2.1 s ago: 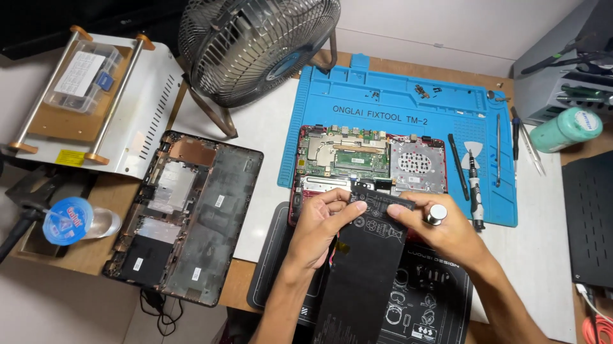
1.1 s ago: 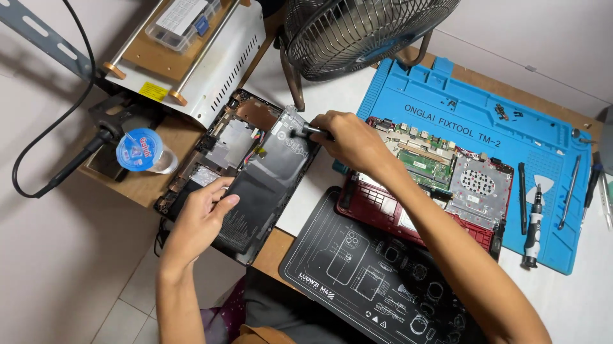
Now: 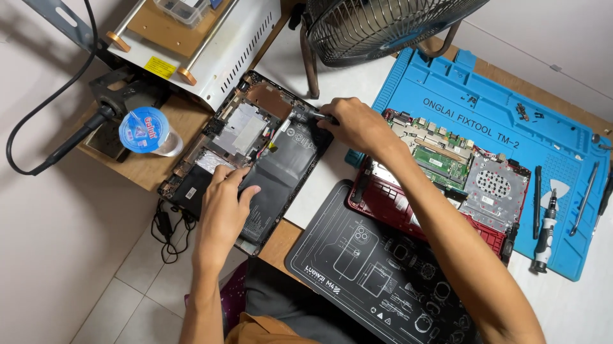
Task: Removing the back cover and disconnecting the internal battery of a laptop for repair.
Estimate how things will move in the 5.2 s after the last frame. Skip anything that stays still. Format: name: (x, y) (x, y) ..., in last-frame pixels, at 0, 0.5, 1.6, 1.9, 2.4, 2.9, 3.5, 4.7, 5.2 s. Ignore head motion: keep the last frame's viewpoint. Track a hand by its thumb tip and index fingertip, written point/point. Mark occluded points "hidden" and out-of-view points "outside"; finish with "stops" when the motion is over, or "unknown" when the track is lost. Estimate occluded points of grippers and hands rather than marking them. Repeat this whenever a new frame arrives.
dark precision screwdriver with silver cap: (324, 118) (326, 120) (476, 122) (489, 129) (482, 119) (393, 196) stops
left hand: (257, 187)/(247, 172) (263, 188)/(260, 175) (397, 154)/(402, 142) (417, 118)/(424, 113) (411, 110)/(418, 112) (379, 156)/(386, 150) (381, 165)/(384, 161) stops
right hand: (326, 128)/(323, 122) (326, 128)/(323, 120) (472, 135)/(468, 130) (486, 142)/(486, 130) (470, 130)/(466, 121) (395, 179)/(391, 166) (390, 181)/(384, 167) stops

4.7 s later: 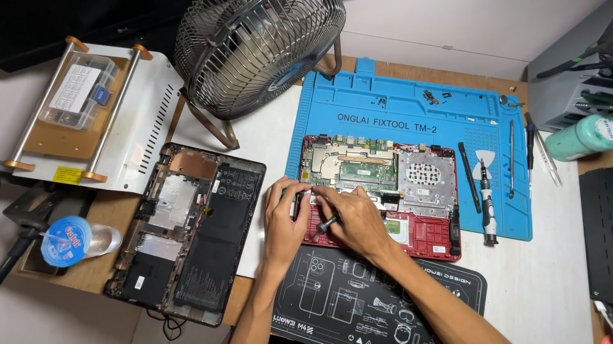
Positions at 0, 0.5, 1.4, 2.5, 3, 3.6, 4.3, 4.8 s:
dark precision screwdriver with silver cap: (329, 223) (328, 223) (326, 224) (324, 212) stops

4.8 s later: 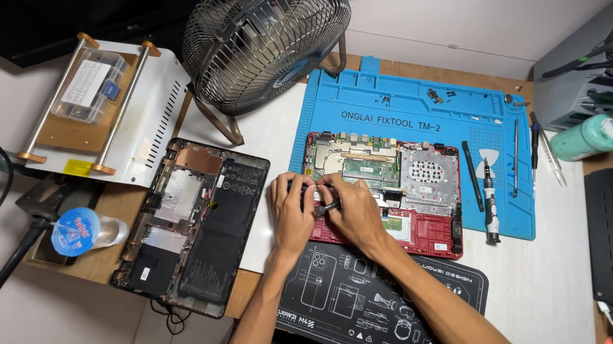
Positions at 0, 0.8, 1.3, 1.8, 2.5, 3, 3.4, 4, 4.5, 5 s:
dark precision screwdriver with silver cap: (329, 207) (329, 210) (330, 210) (331, 207) (415, 148) (482, 150) (452, 154) (479, 150) (489, 145) (488, 145)
opened red laptop with exposed motherboard: (381, 194) (381, 194) (381, 194) (381, 194) (382, 194) (379, 193) (379, 193) (388, 202) (396, 186) (395, 186)
left hand: (310, 187)/(311, 189) (310, 189)/(314, 186) (309, 190)/(314, 186) (308, 184)/(311, 184) (314, 202)/(296, 188) (318, 211)/(295, 198) (308, 209)/(297, 202) (316, 213)/(314, 207) (325, 193)/(318, 186) (326, 188)/(316, 184)
right hand: (322, 191)/(320, 187) (321, 193)/(317, 188) (321, 195)/(317, 188) (322, 192)/(320, 185) (406, 150)/(408, 150) (463, 154)/(484, 169) (434, 159)/(460, 181) (462, 151)/(471, 175) (471, 142)/(505, 166) (469, 142)/(505, 168)

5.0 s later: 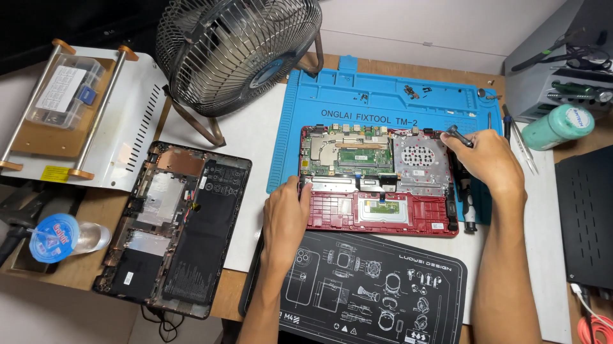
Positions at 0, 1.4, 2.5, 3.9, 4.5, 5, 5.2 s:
dark precision screwdriver with silver cap: (461, 138) (421, 105) (334, 107) (300, 117) (298, 121) (301, 117) (303, 115)
left hand: (307, 184)/(298, 182) (305, 113)/(301, 122) (295, 112)/(299, 121) (290, 108)/(297, 114) stops
right hand: (443, 135)/(477, 159) (416, 107)/(421, 96) (329, 112)/(353, 89) (293, 127)/(302, 105) (297, 127)/(300, 108) (294, 125)/(304, 104) (299, 123)/(307, 101)

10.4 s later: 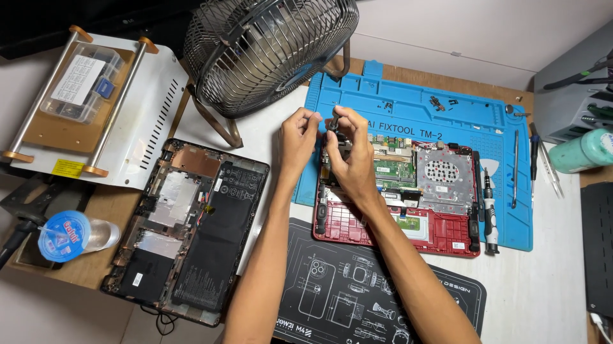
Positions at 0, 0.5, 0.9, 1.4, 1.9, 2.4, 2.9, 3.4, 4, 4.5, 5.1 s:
dark precision screwdriver with silver cap: (334, 123) (331, 127) (336, 122) (335, 125) (336, 123) (334, 125) (373, 114) (375, 113) (378, 114) (376, 113) (382, 116)
left hand: (315, 116)/(320, 124) (316, 117)/(321, 123) (317, 117)/(322, 123) (317, 117)/(322, 123) (317, 118)/(323, 123) (318, 116)/(323, 123) (320, 113)/(327, 120) (342, 128)/(343, 125) (332, 103)/(330, 102) (326, 93)/(327, 92) (327, 128)/(333, 119)
right hand: (329, 134)/(338, 109) (327, 135)/(335, 111) (333, 132)/(341, 105) (330, 133)/(341, 108) (329, 133)/(342, 106) (328, 137)/(338, 109) (367, 118)/(400, 97) (372, 115)/(388, 104) (373, 116)/(389, 107) (371, 116)/(387, 106) (378, 115)/(393, 109)

